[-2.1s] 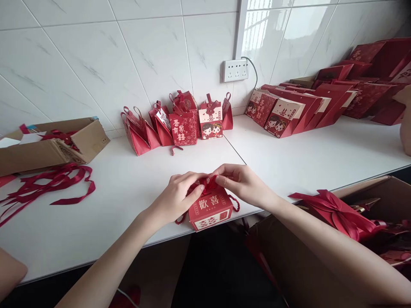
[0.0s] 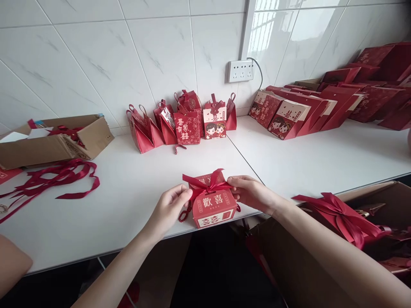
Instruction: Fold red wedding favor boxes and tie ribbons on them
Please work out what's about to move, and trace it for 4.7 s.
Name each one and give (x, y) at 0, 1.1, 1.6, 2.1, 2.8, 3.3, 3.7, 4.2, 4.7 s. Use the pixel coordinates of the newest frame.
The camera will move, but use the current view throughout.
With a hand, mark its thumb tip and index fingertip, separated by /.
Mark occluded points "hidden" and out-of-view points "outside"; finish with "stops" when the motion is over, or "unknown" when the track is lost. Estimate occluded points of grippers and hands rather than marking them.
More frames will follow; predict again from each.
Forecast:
red favor box with gold characters and ribbon: (213, 202) (214, 204) (221, 207) (217, 207) (212, 201) (215, 202) (215, 202) (202, 190) (203, 190)
left hand: (191, 188)/(181, 204) (206, 189)/(210, 192) (216, 194)/(215, 192) (212, 192)/(215, 185) (192, 185)/(180, 204) (194, 192)/(184, 206) (196, 195)/(188, 197) (161, 172)/(153, 165) (189, 179)/(183, 170)
right hand: (225, 180)/(239, 189) (195, 175)/(197, 179) (203, 163)/(209, 169) unknown

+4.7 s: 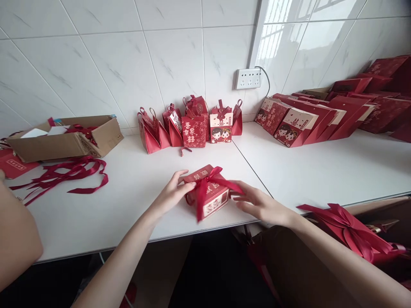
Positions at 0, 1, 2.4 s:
red favor box with gold characters and ribbon: (207, 192) (195, 199) (193, 202)
left hand: (194, 181)/(189, 173) (179, 185)/(179, 179) (172, 221)/(169, 219)
right hand: (235, 206)/(222, 186) (206, 225)/(206, 176) (205, 223)/(205, 174)

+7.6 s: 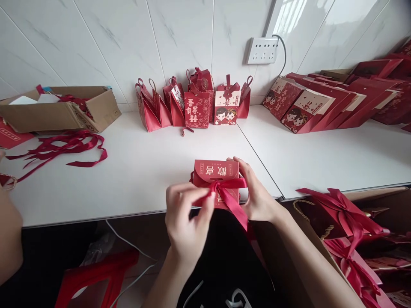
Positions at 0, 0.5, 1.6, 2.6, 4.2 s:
red favor box with gold characters and ribbon: (216, 183) (224, 195) (225, 200) (228, 200) (228, 202)
left hand: (208, 193)/(210, 191) (223, 233)/(238, 238) (223, 247)/(242, 250) (225, 248)/(248, 246) (226, 244)/(250, 250)
right hand: (222, 212)/(233, 157) (230, 221)/(246, 160) (236, 223)/(251, 160) (238, 228)/(254, 160) (237, 237)/(255, 162)

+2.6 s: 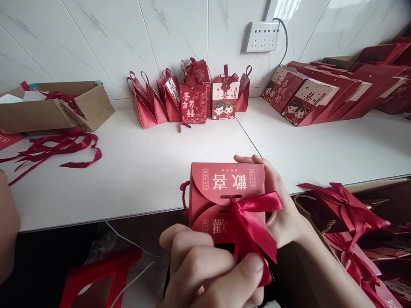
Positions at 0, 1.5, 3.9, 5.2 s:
red favor box with gold characters and ribbon: (227, 202) (227, 205) (245, 200) (401, 275)
left hand: (225, 254)/(249, 255) (226, 249)/(251, 260) (246, 232)/(262, 237) (241, 185)/(251, 171)
right hand: (238, 229)/(255, 158) (237, 239)/(256, 160) (252, 228)/(274, 161) (399, 291)/outside

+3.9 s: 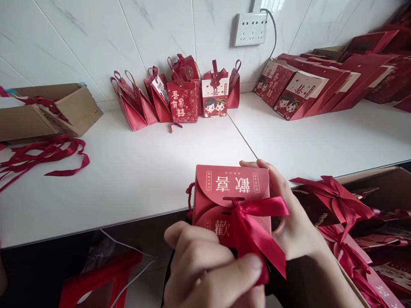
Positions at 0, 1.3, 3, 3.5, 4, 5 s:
red favor box with gold characters and ribbon: (232, 204) (391, 264) hidden hidden hidden hidden
red favor box with round gold emblem and ribbon: hidden hidden (91, 141) (112, 136) (190, 158) (179, 140)
left hand: (232, 238)/(246, 245) (234, 184)/(243, 169) (138, 139)/(121, 125) (37, 153)/(40, 155) (135, 138)/(138, 136) (164, 134)/(160, 145)
right hand: (242, 230)/(260, 161) (389, 280)/outside (196, 221)/(193, 204) (163, 161)/(166, 165) (204, 116)/(197, 131) (191, 126)/(200, 139)

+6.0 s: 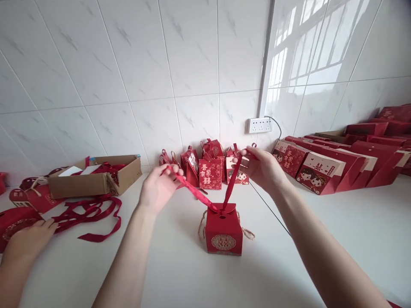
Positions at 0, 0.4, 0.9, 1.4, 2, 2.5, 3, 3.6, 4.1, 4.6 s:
red favor box with round gold emblem and ribbon: (223, 231) (219, 224) (219, 221) (221, 225) (217, 226) (212, 231) (213, 231) (211, 235) (213, 233) (215, 233)
left hand: (168, 165)/(168, 175) (196, 158)/(202, 147) (213, 196)/(207, 204) (212, 218)/(204, 218) (203, 219)/(194, 225) (197, 229)/(183, 232) (196, 229)/(184, 232) (194, 214)/(191, 222) (202, 205)/(205, 214) (215, 199)/(215, 198)
right hand: (246, 147)/(244, 154) (226, 145)/(210, 151) (230, 204)/(233, 207) (225, 222)/(234, 213) (235, 219)/(244, 217) (237, 223)/(248, 220) (225, 204)/(228, 212) (208, 212)/(207, 218) (209, 212)/(207, 214) (209, 217)/(216, 207)

